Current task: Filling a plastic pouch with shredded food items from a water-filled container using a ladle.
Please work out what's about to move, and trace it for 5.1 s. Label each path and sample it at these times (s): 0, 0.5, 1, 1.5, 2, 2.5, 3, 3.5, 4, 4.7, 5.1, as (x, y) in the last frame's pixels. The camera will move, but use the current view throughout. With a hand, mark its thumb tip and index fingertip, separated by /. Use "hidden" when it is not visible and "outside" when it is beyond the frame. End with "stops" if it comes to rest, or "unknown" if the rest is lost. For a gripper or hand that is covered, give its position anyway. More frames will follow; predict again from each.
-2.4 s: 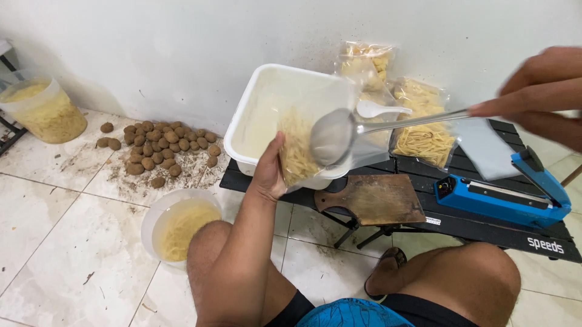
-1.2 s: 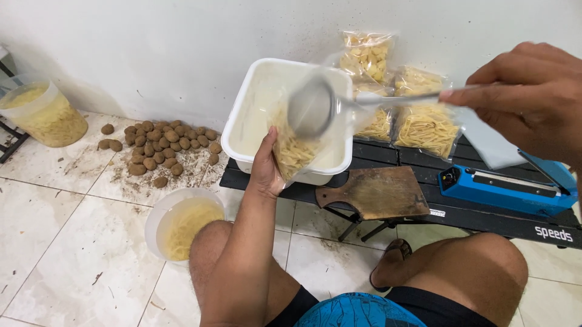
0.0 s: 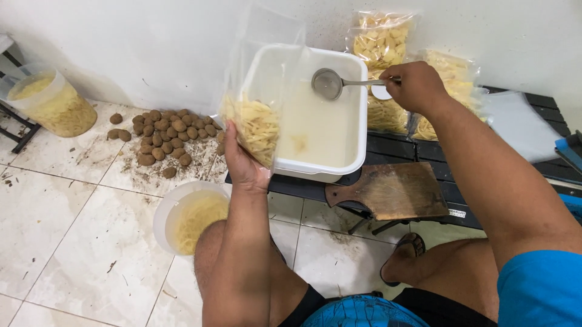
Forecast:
metal strainer ladle: (344, 83) (308, 153) (286, 149) (285, 136) (338, 104) (309, 149) (288, 140) (344, 93) (303, 129) (296, 124) (340, 97)
clear plastic pouch of shredded potato: (257, 102) (232, 102) (194, 100) (176, 102) (178, 103) (188, 103) (179, 105) (187, 102) (185, 105) (186, 104) (190, 103)
left hand: (229, 123)/(242, 109) (210, 125)/(220, 108) (171, 131)/(186, 113) (156, 130)/(172, 115) (159, 131)/(175, 116) (167, 132)/(180, 115) (161, 132)/(179, 115) (169, 133)/(181, 115) (169, 134)/(181, 117) (165, 132)/(180, 115) (172, 133)/(183, 115)
right hand: (390, 85)/(386, 81) (368, 151)/(357, 149) (346, 133)/(339, 138) (350, 129)/(340, 129) (387, 109)/(381, 106) (362, 150)/(355, 149) (357, 131)/(348, 132) (378, 101)/(373, 99) (352, 134)/(346, 132) (364, 124)/(355, 125) (372, 104)/(367, 101)

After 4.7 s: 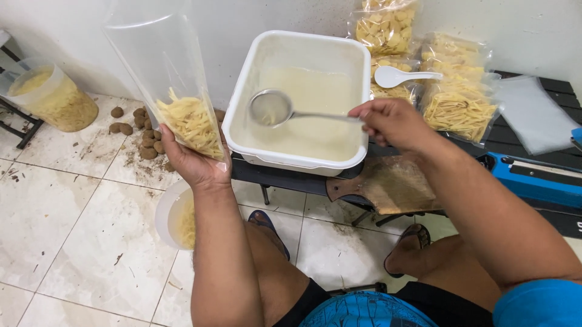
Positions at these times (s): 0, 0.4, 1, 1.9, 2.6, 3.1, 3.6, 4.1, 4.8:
metal strainer ladle: (294, 114) (340, 85) (283, 133) (346, 107) (279, 143) (305, 100) (329, 81) (327, 106) (327, 104)
clear plastic pouch of shredded potato: (178, 95) (183, 95) (178, 97) (180, 97) (179, 96) (181, 98) (191, 88) (201, 85) (187, 108)
left hand: (158, 125)/(173, 107) (165, 126)/(177, 107) (160, 126)/(172, 106) (159, 126)/(173, 107) (158, 126)/(173, 106) (162, 128)/(176, 109) (170, 115)/(180, 96) (197, 109)/(203, 94) (188, 133)/(189, 113)
right hand: (364, 114)/(355, 115) (373, 92)/(368, 90) (333, 136)/(326, 138) (369, 122)/(375, 128) (338, 139)/(326, 142) (370, 119)/(360, 116) (387, 113)/(380, 103) (388, 122)/(384, 121) (389, 126)/(386, 122)

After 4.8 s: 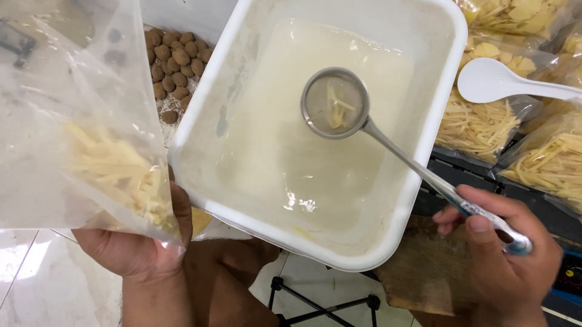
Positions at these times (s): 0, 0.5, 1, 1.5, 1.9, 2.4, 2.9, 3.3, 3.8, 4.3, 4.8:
metal strainer ladle: (367, 124) (367, 191) (378, 211) (354, 186) (359, 193) (359, 183) (370, 167) (383, 185) (334, 188) (347, 155) (373, 193)
clear plastic pouch of shredded potato: (91, 141) (92, 160) (99, 160) (108, 160) (111, 160) (115, 158) (109, 153) (118, 128) (91, 124) (85, 144) (139, 158)
left hand: (86, 196)/(100, 145) (76, 202)/(99, 151) (72, 199)/(104, 149) (77, 198)/(112, 146) (84, 197)/(119, 146) (83, 196)/(116, 146) (76, 191)/(107, 142) (101, 168)/(117, 123) (74, 175)/(90, 134) (49, 204)/(76, 140) (73, 213)/(122, 154)
right hand: (470, 212)/(465, 194) (504, 273)/(531, 236) (528, 289)/(535, 282) (513, 268)/(480, 252) (523, 303)/(493, 277) (563, 232)/(520, 224) (511, 283)/(485, 257) (537, 294)/(504, 273) (501, 187)/(459, 189) (510, 231)/(467, 206) (555, 296)/(507, 251)

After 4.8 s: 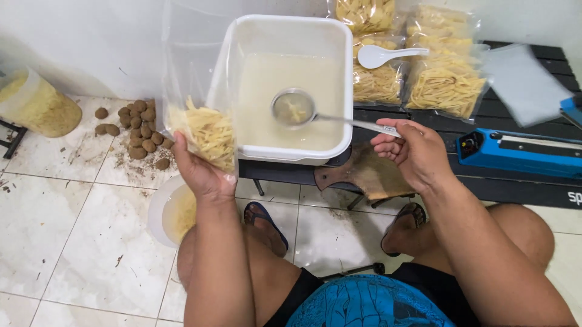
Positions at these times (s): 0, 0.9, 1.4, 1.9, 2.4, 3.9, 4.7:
metal strainer ladle: (317, 115) (285, 59) (304, 92) (296, 112) (312, 15) (316, 57) (305, 91)
clear plastic pouch of shredded potato: (202, 107) (229, 114) (258, 131) (271, 135) (262, 113) (239, 107) (272, 95)
left hand: (175, 134)/(189, 114) (199, 134)/(221, 117) (220, 133)/(250, 104) (236, 134)/(266, 107) (223, 130)/(246, 111) (204, 128)/(219, 112) (254, 124)/(251, 109)
right hand: (402, 124)/(383, 120) (433, 149)/(404, 114) (497, 133)/(476, 113) (457, 135)/(453, 120) (540, 49)/(504, 39) (369, 3)/(362, 15) (291, 155)/(292, 116)

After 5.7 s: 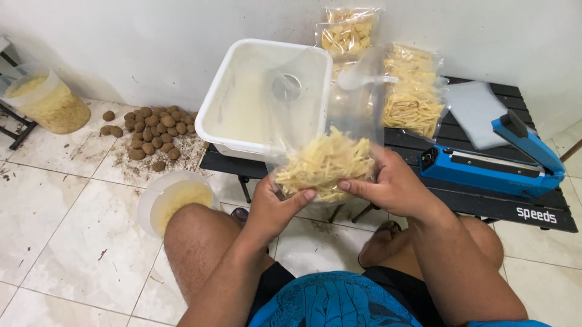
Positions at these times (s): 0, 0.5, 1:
clear plastic pouch of shredded potato: (326, 141) (332, 116) (264, 73)
left hand: (315, 196)/(304, 172) (288, 156)/(285, 127) (253, 116)/(254, 96)
right hand: (343, 188)/(343, 166) (348, 146)/(343, 137) (280, 109)/(284, 91)

